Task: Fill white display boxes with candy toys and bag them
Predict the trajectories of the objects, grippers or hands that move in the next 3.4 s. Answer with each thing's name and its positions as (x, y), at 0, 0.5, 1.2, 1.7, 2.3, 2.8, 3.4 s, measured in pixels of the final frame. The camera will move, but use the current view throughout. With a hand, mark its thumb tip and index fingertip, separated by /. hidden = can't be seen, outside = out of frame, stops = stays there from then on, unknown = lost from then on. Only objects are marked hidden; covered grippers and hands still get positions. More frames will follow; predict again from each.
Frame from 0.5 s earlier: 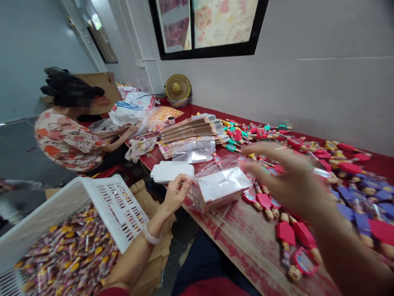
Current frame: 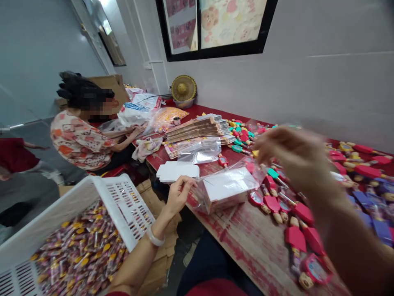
printed candy box in a clear plastic bag: (228, 186) (229, 183) (241, 212) (236, 224) (222, 235) (237, 228) (240, 223)
left hand: (191, 181)/(194, 186) (185, 171)/(188, 175) (183, 203)/(178, 208) (187, 214)/(184, 225) (180, 219)/(178, 228) (181, 230)/(182, 233) (188, 229)/(189, 235)

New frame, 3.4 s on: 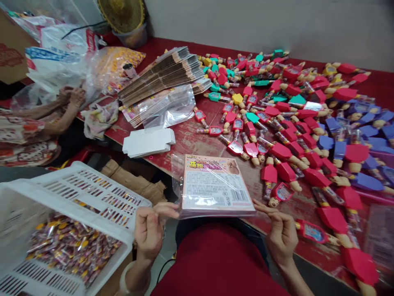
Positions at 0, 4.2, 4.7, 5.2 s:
white cardboard display box: hidden (159, 60) outside (382, 46)
left hand: (154, 215)/(158, 218) (185, 52)/(184, 54) unknown

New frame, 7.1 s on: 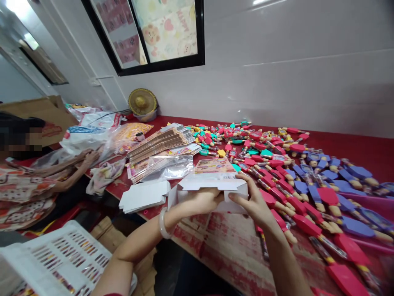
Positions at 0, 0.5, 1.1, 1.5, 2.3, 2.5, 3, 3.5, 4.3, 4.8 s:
white cardboard display box: (212, 185) (218, 187) (216, 188) (216, 188) (218, 184) (209, 184) (208, 190) (215, 195) (214, 171) (217, 162)
left hand: (226, 196)/(230, 194) (194, 189)/(192, 171) (189, 185)/(190, 175) (191, 185)/(188, 176) (180, 183)/(176, 173) (196, 194)/(193, 185) (203, 203)/(199, 194) (207, 211)/(207, 201) (233, 240)/(236, 237) (222, 209)/(223, 203)
right hand: (231, 194)/(235, 176) (240, 188)/(247, 178) unknown

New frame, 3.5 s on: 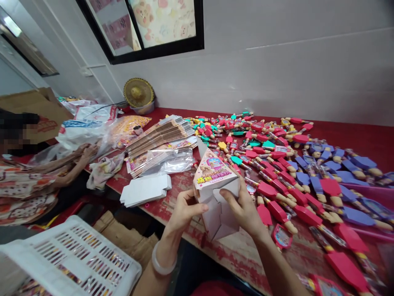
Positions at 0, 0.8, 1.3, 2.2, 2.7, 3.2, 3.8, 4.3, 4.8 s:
white cardboard display box: (217, 191) (215, 165) (218, 155) (214, 153) stops
brown cardboard insert: hidden hidden hidden (196, 212) (209, 221) (215, 212) (216, 187) (215, 191) (219, 195)
left hand: (208, 207)/(208, 196) (234, 231)/(237, 228) (223, 201)/(223, 196) (180, 195)/(179, 193) (205, 205)/(212, 212) (205, 215)/(200, 218) (204, 193)/(199, 181) (196, 184)/(190, 182) (213, 188)/(214, 186)
right hand: (222, 189)/(229, 167) (258, 195)/(259, 182) (236, 199)/(238, 191) (209, 202)/(213, 193) (211, 198)/(208, 196) (231, 195)/(237, 184) (244, 183)/(240, 185) (232, 180)/(236, 179) (240, 186)/(241, 182)

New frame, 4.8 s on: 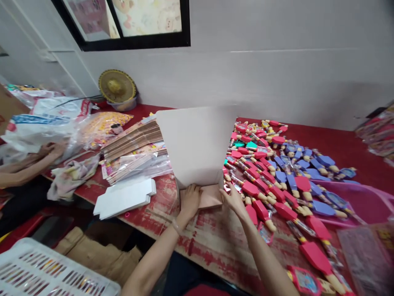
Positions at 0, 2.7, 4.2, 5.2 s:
brown cardboard insert: (206, 197) (200, 203) (208, 194) (208, 194)
red candy toy: hidden (183, 183) (191, 183) (191, 187)
left hand: (200, 191)/(201, 188) (193, 194)/(193, 191) (190, 174)/(190, 178) (190, 174)/(190, 179)
right hand: (226, 187)/(228, 183) (213, 191)/(215, 179) (191, 186)/(193, 182) (231, 202)/(229, 195)

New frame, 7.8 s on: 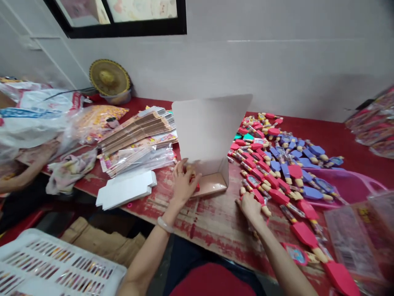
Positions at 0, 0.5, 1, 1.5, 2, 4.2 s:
white cardboard display box: (205, 146) (205, 145) (204, 144) (195, 136) (203, 144) (165, 159)
red candy toy: (190, 173) (190, 171) (190, 171) (190, 169) (190, 171) (159, 190)
red candy toy: (194, 185) (193, 181) (192, 181) (191, 179) (191, 181) (164, 200)
red candy toy: (247, 209) (220, 174) (204, 174) (200, 168) stops
red candy toy: (259, 197) (259, 197) (259, 197) (259, 197) (257, 198) (175, 190)
left hand: (197, 175)/(195, 169) (195, 179)/(193, 173) (195, 180)/(193, 173) (196, 178)/(192, 171) (194, 179)/(192, 172) (166, 195)/(161, 190)
right hand: (241, 199)/(244, 198) (225, 181)/(221, 175) (208, 180)/(201, 178) (203, 172)/(198, 171) (265, 206)/(263, 195) unknown

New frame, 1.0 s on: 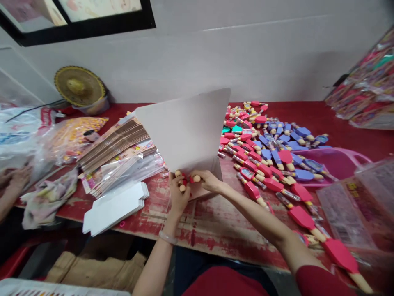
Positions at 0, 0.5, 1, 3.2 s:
white cardboard display box: (190, 145) (179, 138) (189, 145) (150, 168)
red candy toy: (180, 177) (179, 175) (180, 176) (149, 204)
red candy toy: (183, 187) (181, 186) (182, 187) (155, 214)
red candy toy: (252, 191) (252, 191) (252, 190) (166, 201)
left hand: (186, 184)/(183, 178) (187, 182)/(181, 177) (186, 184)/(182, 177) (157, 208)/(151, 204)
right hand: (200, 182)/(191, 182) (193, 175)/(188, 174) (260, 198)/(257, 186) unknown

